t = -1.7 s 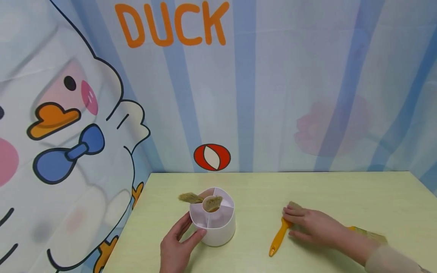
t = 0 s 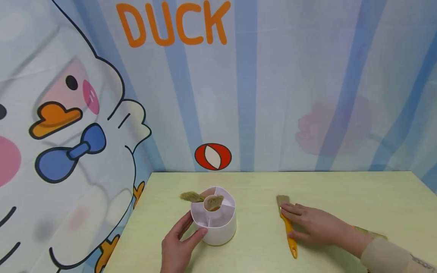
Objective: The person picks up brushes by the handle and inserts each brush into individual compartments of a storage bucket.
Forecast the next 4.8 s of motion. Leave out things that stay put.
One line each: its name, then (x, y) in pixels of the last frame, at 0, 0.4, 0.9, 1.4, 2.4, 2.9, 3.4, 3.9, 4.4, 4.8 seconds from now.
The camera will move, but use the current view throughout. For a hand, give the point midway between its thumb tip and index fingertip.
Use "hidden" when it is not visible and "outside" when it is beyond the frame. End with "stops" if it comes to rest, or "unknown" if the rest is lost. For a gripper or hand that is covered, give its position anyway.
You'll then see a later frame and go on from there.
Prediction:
orange-handled paintbrush: (287, 224) (287, 223) (287, 223) (284, 219) (282, 216) (277, 214) (274, 215) (274, 217) (269, 205) (254, 194)
right hand: (278, 215) (279, 214) (281, 220) (280, 217) (278, 214) (274, 211) (271, 210) (273, 210) (268, 202) (253, 193)

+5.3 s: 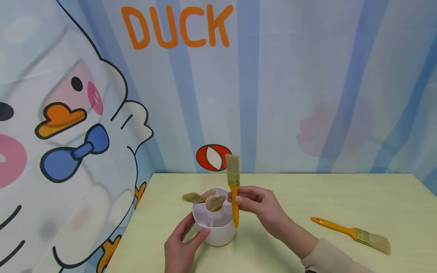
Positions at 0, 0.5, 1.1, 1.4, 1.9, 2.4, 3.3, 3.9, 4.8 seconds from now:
orange-handled paintbrush: (234, 190) (231, 188) (233, 192) (233, 195) (226, 205) (225, 209) (224, 202) stops
left hand: (203, 212) (203, 212) (203, 212) (203, 213) (203, 213) (203, 213) (202, 215) (202, 221) (191, 210)
right hand: (233, 189) (229, 186) (231, 191) (231, 195) (228, 203) (231, 200) (251, 196) (258, 194) (266, 192)

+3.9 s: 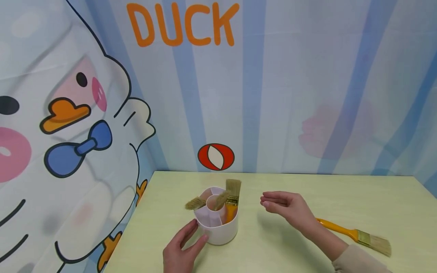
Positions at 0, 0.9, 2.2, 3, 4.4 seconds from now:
left hand: (203, 219) (192, 208) (202, 206) stops
right hand: (260, 194) (268, 192) (285, 196) (297, 200) (325, 230)

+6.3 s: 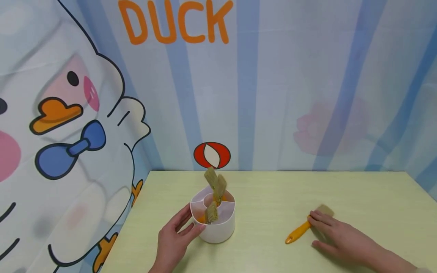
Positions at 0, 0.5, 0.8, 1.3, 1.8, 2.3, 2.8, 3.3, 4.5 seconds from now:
orange-handled paintbrush: (309, 224) (305, 222) (306, 222) (303, 222) (301, 220) (300, 219) (295, 216) (294, 214) (284, 212)
right hand: (300, 224) (296, 220) (294, 217) (290, 218) (290, 217) (293, 217) (291, 214) (289, 214) (280, 207)

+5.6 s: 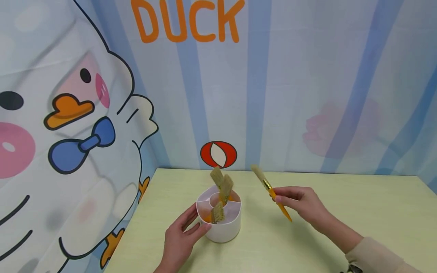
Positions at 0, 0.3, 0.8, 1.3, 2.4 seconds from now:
orange-handled paintbrush: (272, 193) (260, 186) (247, 180) (243, 178) (239, 197)
right hand: (269, 190) (256, 183) (243, 177) (240, 177) (236, 196)

